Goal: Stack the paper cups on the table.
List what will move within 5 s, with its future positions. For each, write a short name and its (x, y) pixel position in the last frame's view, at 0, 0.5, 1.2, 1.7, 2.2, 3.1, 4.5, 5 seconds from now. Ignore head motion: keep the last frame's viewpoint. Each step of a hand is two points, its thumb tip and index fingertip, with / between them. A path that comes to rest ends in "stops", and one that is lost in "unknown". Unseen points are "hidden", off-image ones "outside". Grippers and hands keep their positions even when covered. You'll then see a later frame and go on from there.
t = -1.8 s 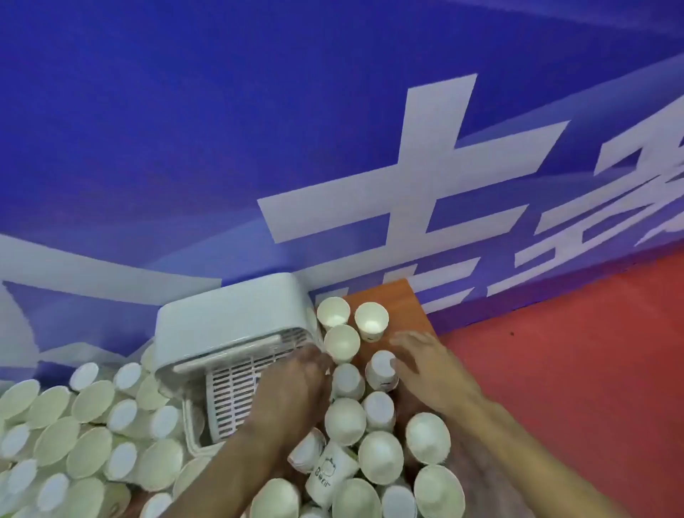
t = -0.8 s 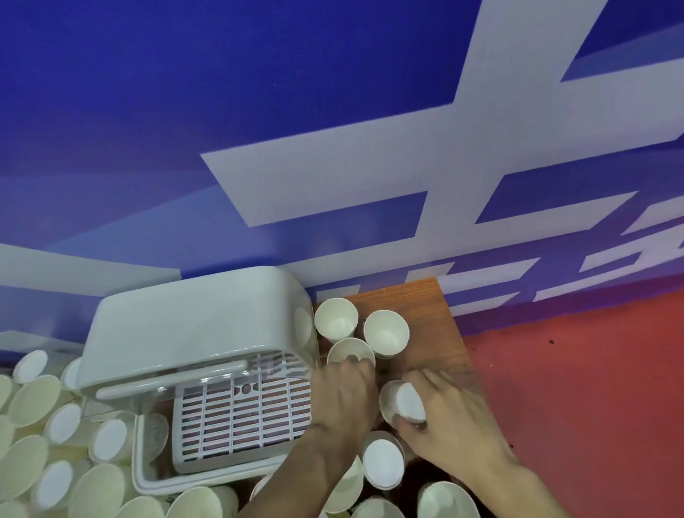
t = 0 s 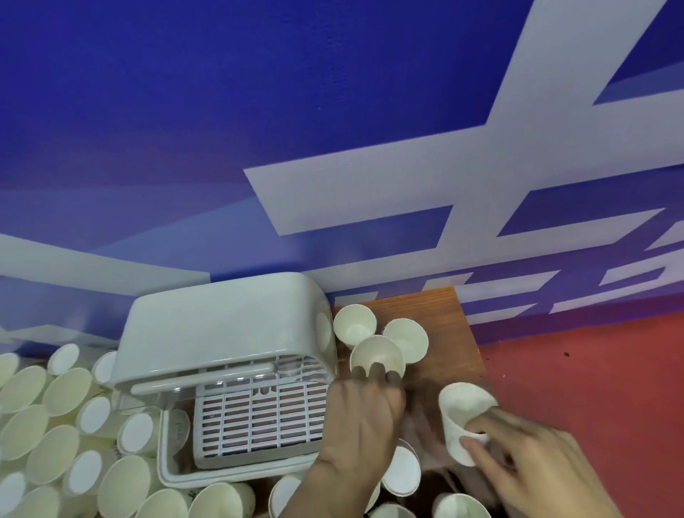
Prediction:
white paper cup: (377, 358) (361, 298) (376, 328) (377, 331) (377, 331) (377, 331) hidden hidden
white paper cup: (466, 421) (413, 335) (420, 340) (422, 340) (422, 340) (422, 340) hidden hidden
white paper cup: (366, 422) (366, 422) (366, 422) (376, 420) (394, 392) (418, 441) (378, 334) (380, 347)
white paper cup: (401, 469) (401, 469) (401, 469) (398, 469) (428, 431) (458, 454) (424, 337) (429, 357)
left hand: (369, 448)/(384, 426) (353, 330)/(362, 321) (368, 356)/(373, 353) (377, 422)/(377, 392) (394, 430)/(381, 394) (428, 423)/(406, 390) (372, 362)/(377, 356) (366, 455)/(376, 446)
right hand: (472, 446)/(475, 439) (419, 366)/(412, 361) (433, 379)/(417, 360) (406, 508)/(392, 466) (434, 457)/(432, 420) (458, 449)/(466, 407) (426, 359)/(423, 366) (468, 449)/(455, 436)

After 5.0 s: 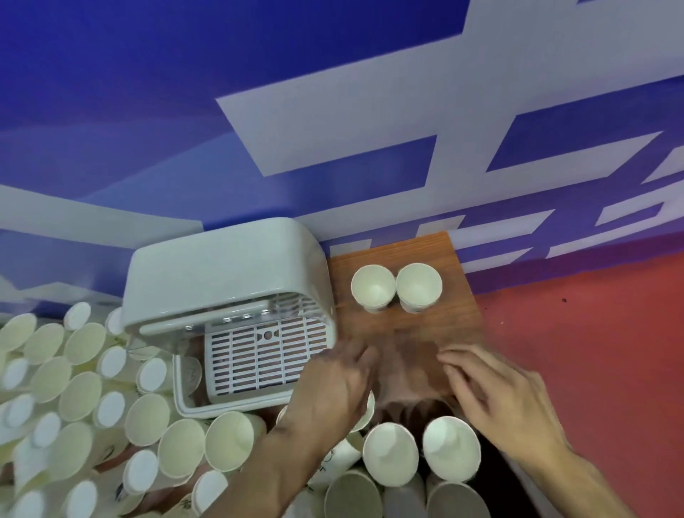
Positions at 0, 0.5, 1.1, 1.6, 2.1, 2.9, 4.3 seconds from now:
white paper cup: (363, 410) (359, 394) (372, 364) (370, 358) (367, 266) (372, 285) (371, 352)
white paper cup: (451, 449) (438, 412) (422, 407) (415, 395) (446, 270) (422, 285) (415, 360)
white paper cup: (390, 454) (390, 454) (390, 454) (390, 454) (390, 454) (390, 454) (388, 430)
left hand: (361, 381)/(370, 372) (378, 390)/(356, 396) (367, 419)/(369, 415) (372, 413)/(369, 411) (365, 321)/(370, 319) (361, 339)/(370, 326) (404, 493)/(387, 489)
right hand: (453, 369)/(442, 359) (459, 413)/(449, 400) (455, 447)/(422, 400) (435, 416)/(439, 419) (461, 302)/(456, 294) (420, 310)/(414, 308) outside

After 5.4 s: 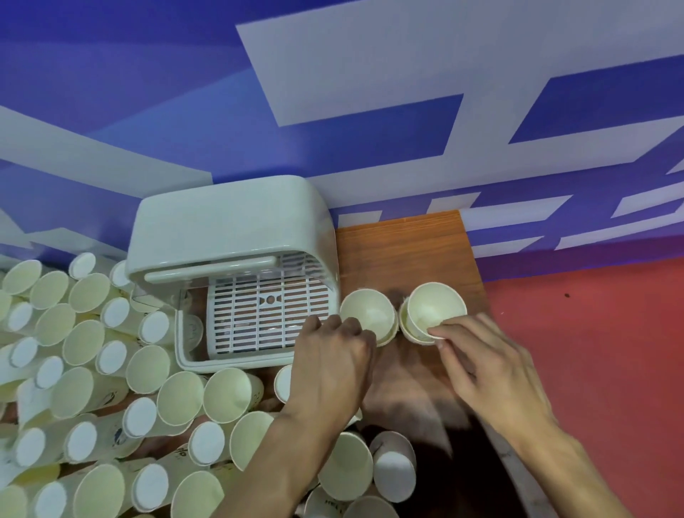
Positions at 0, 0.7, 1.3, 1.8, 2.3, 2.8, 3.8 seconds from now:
white printed paper cup: (337, 413) (337, 413) (338, 414) (345, 388) (351, 376) (347, 365) (371, 311)
white printed paper cup: (393, 468) (393, 468) (391, 464) (404, 426) (387, 448) (403, 415) (427, 311)
left hand: (347, 369)/(354, 370) (371, 362)/(369, 347) (302, 438)/(332, 397) (320, 435)/(331, 416) (329, 432)/(339, 425) (348, 393)/(346, 396) (371, 356)/(371, 345)
right hand: (446, 342)/(434, 334) (432, 334)/(426, 331) (415, 492)/(387, 460) (420, 482)/(404, 419) (413, 453)/(416, 388) (409, 442)/(417, 436) (437, 338)/(429, 330)

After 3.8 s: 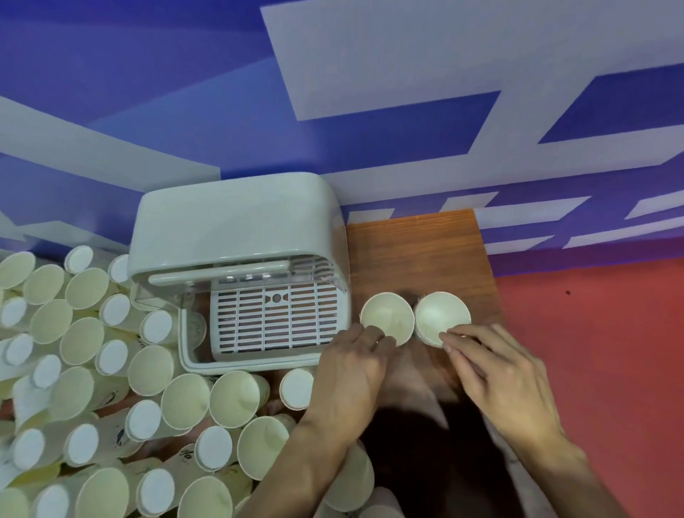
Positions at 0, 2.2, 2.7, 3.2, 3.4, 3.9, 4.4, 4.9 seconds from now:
white paper cup: (298, 389) hidden hidden (365, 440) (378, 402) (382, 319) stops
white paper cup: (349, 477) (455, 432) (452, 425) (493, 404) (496, 349) (440, 318) stops
white paper cup: (303, 484) (303, 484) (303, 484) (303, 484) (303, 484) (303, 484) (310, 482) (318, 480)
white paper cup: outside outside outside outside outside outside outside (389, 507)
right hand: (455, 348)/(446, 340) (460, 481)/(454, 456) (463, 469)/(452, 463) (514, 445)/(500, 438) (512, 397)/(500, 386) (436, 347)/(432, 341) outside/(401, 509) outside

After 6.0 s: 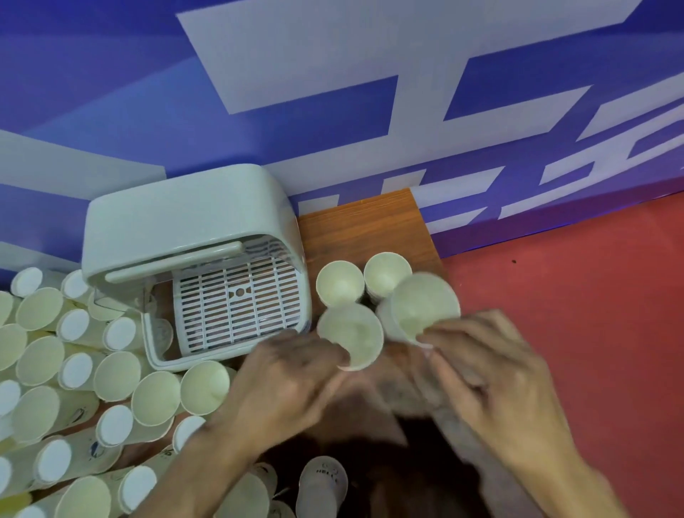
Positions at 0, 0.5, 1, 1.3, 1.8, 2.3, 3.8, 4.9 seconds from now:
white paper cup: (349, 336) (336, 278) (343, 283) (342, 281) (342, 281) (342, 281) hidden hidden
white paper cup: (420, 309) (396, 269) (390, 275) (390, 274) (390, 274) (390, 274) hidden hidden
white paper cup: (240, 421) (240, 421) (240, 421) (240, 421) (263, 433) (301, 378) (335, 281) (336, 283)
white printed paper cup: (322, 487) (322, 487) (322, 487) (322, 487) (318, 503) (363, 409) (392, 264) (384, 276)
left hand: (347, 367)/(341, 365) (340, 303)/(334, 305) (347, 300)/(340, 307) (295, 355)/(295, 333) (275, 455)/(264, 386) (297, 408)/(302, 341) (338, 303)/(330, 306) (226, 403)/(208, 419)
right hand: (431, 350)/(423, 339) (405, 295)/(399, 291) (396, 293)/(392, 292) (351, 374)/(347, 364) outside/(300, 497) (359, 449)/(374, 396) (401, 289)/(399, 281) (264, 496)/(266, 466)

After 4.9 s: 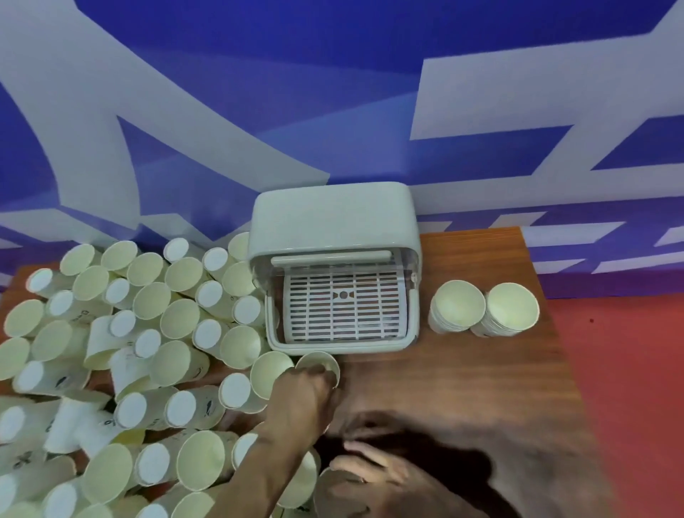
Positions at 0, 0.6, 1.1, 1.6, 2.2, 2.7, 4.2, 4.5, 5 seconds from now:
white paper cup: (317, 371) (398, 380) (470, 307) (462, 301) (460, 303) (460, 303) (460, 303) (460, 303) hidden
white paper cup: (338, 492) (495, 408) (581, 309) (518, 305) (512, 308) (512, 308) (512, 308) (512, 308) hidden
white paper cup: (301, 417) (301, 417) hidden hidden hidden (320, 415) (423, 392) (428, 392) (460, 287)
white paper cup: outside outside outside outside outside outside (491, 403) (499, 407) (587, 289)
left hand: (339, 394)/(318, 404) (397, 420)/(389, 422) (474, 344)/(470, 340) (444, 334)/(449, 331) (471, 342)/(464, 331) (329, 468)/(314, 425) (422, 437)/(423, 400) (417, 435)/(423, 430) (476, 319)/(473, 318)
right hand: (365, 492)/(358, 464) (519, 434)/(506, 429) (595, 347)/(586, 338) (527, 329)/(523, 325) (516, 348)/(507, 335) (456, 493)/(438, 468) (494, 431)/(499, 429) (498, 435)/(499, 441) (568, 319)/(562, 313)

